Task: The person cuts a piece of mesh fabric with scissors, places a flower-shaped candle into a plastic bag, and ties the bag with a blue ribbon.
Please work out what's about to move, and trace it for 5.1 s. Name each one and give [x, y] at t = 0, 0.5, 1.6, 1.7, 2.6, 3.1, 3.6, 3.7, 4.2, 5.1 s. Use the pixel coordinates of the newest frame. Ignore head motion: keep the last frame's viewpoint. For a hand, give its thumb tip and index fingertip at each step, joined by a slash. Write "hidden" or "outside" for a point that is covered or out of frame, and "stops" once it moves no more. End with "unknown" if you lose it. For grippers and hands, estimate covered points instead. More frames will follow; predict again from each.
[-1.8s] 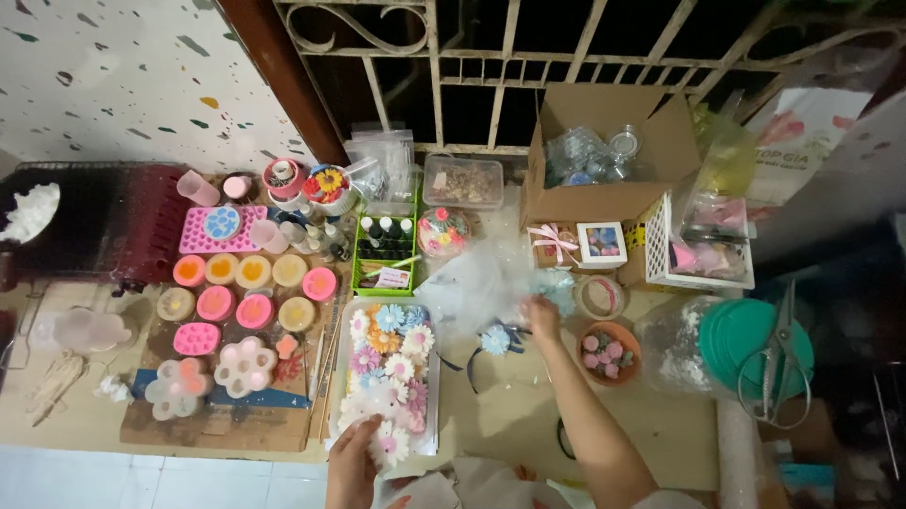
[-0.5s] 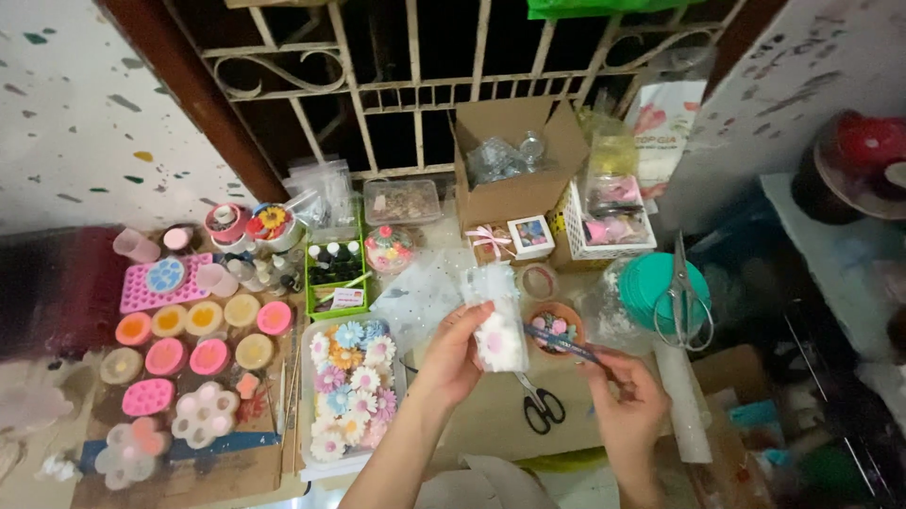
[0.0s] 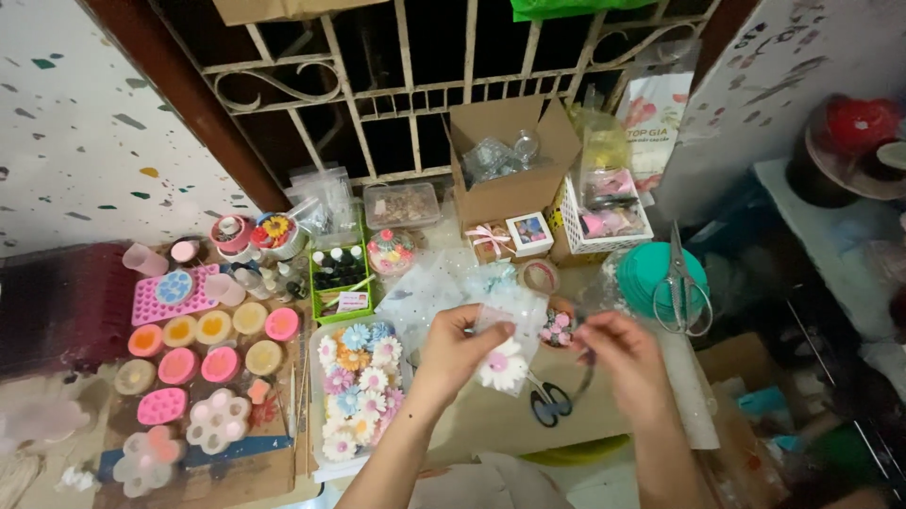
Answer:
white flower candle in a clear plastic bag: [503, 358] [484, 359] [468, 357] [468, 356] [474, 349] [477, 347] [480, 352] [481, 348] [487, 355] [498, 367]
dark blue ribbon: [586, 353] [538, 382] [514, 382] [513, 375] [520, 363] [518, 357] [504, 326] [497, 311] [482, 306] [492, 312]
left hand: [509, 330]/[514, 321] [493, 331]/[476, 330] [484, 334]/[479, 324] [485, 324]/[478, 322] [486, 314]/[483, 316] [484, 311]/[485, 315] [486, 318]/[482, 315] [484, 313]/[490, 305] [448, 292]/[451, 293] [483, 310]/[490, 306]
right hand: [589, 331]/[585, 327] [519, 356]/[512, 348] [503, 336]/[499, 337] [505, 335]/[502, 331] [504, 323]/[501, 320] [505, 319]/[503, 321] [504, 322]/[498, 325] [507, 317]/[504, 323] [511, 321]/[511, 328] [518, 334]/[522, 339]

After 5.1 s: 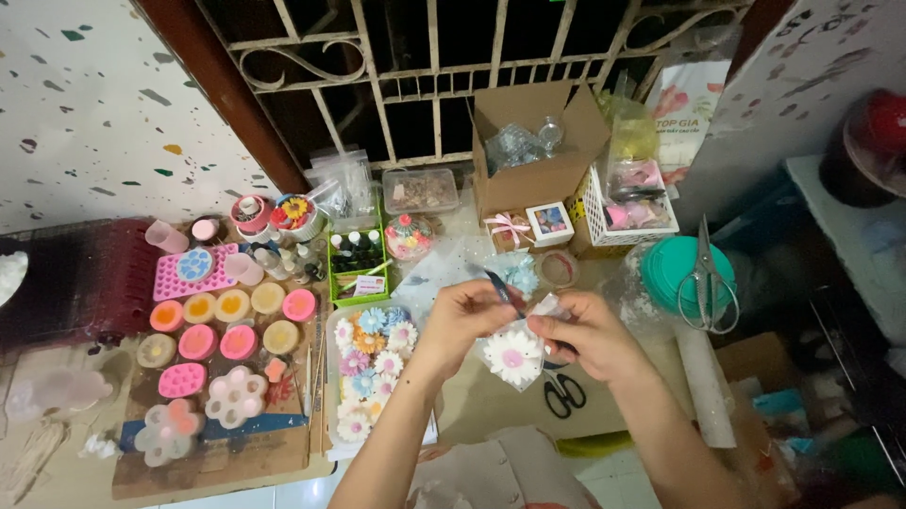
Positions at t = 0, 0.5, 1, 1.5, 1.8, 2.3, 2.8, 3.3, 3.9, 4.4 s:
white flower candle in a clear plastic bag: [514, 355] [518, 347] [512, 340] [512, 283] [515, 282] [530, 301] [529, 337] [523, 296] [549, 304] [603, 315]
dark blue ribbon: [510, 300] [499, 313] [492, 300] [516, 307] [510, 297] [514, 310] [511, 314] [500, 319] [532, 330] [596, 331]
left hand: [501, 297]/[508, 294] [525, 325]/[516, 319] [513, 305]/[496, 310] [510, 274]/[502, 280] [520, 276]/[501, 286] [523, 288]/[505, 298] [542, 321]/[527, 327] [523, 284]/[504, 286] [543, 310]/[534, 315] [596, 313]/[581, 320]
right hand: [536, 323]/[540, 329] [540, 319]/[536, 297] [547, 318]/[541, 303] [514, 396]/[507, 385] [500, 400]/[488, 379] [549, 297]/[554, 288] [503, 265]/[490, 272] [524, 376]/[504, 349] [551, 344]/[547, 337] [619, 345]/[625, 329]

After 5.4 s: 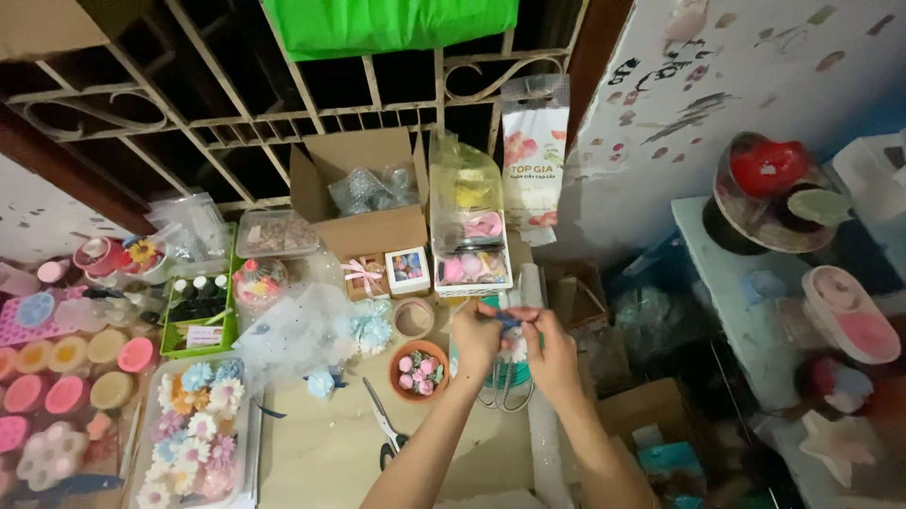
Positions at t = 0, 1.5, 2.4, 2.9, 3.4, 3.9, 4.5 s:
white flower candle in a clear plastic bag: [511, 339] [510, 344] [498, 351] [502, 352] [498, 350] [513, 358] [513, 341]
left hand: [495, 318]/[493, 316] [502, 312]/[490, 312] [491, 314]/[494, 320] [495, 311]/[496, 320] [492, 274]/[490, 274] [493, 288]/[490, 288] [493, 310]/[493, 310]
right hand: [526, 322]/[525, 315] [534, 317]/[536, 314] [562, 313]/[557, 314] [499, 336]/[501, 337] [495, 333]/[495, 331] [513, 336]/[518, 335] [528, 308]/[527, 308]

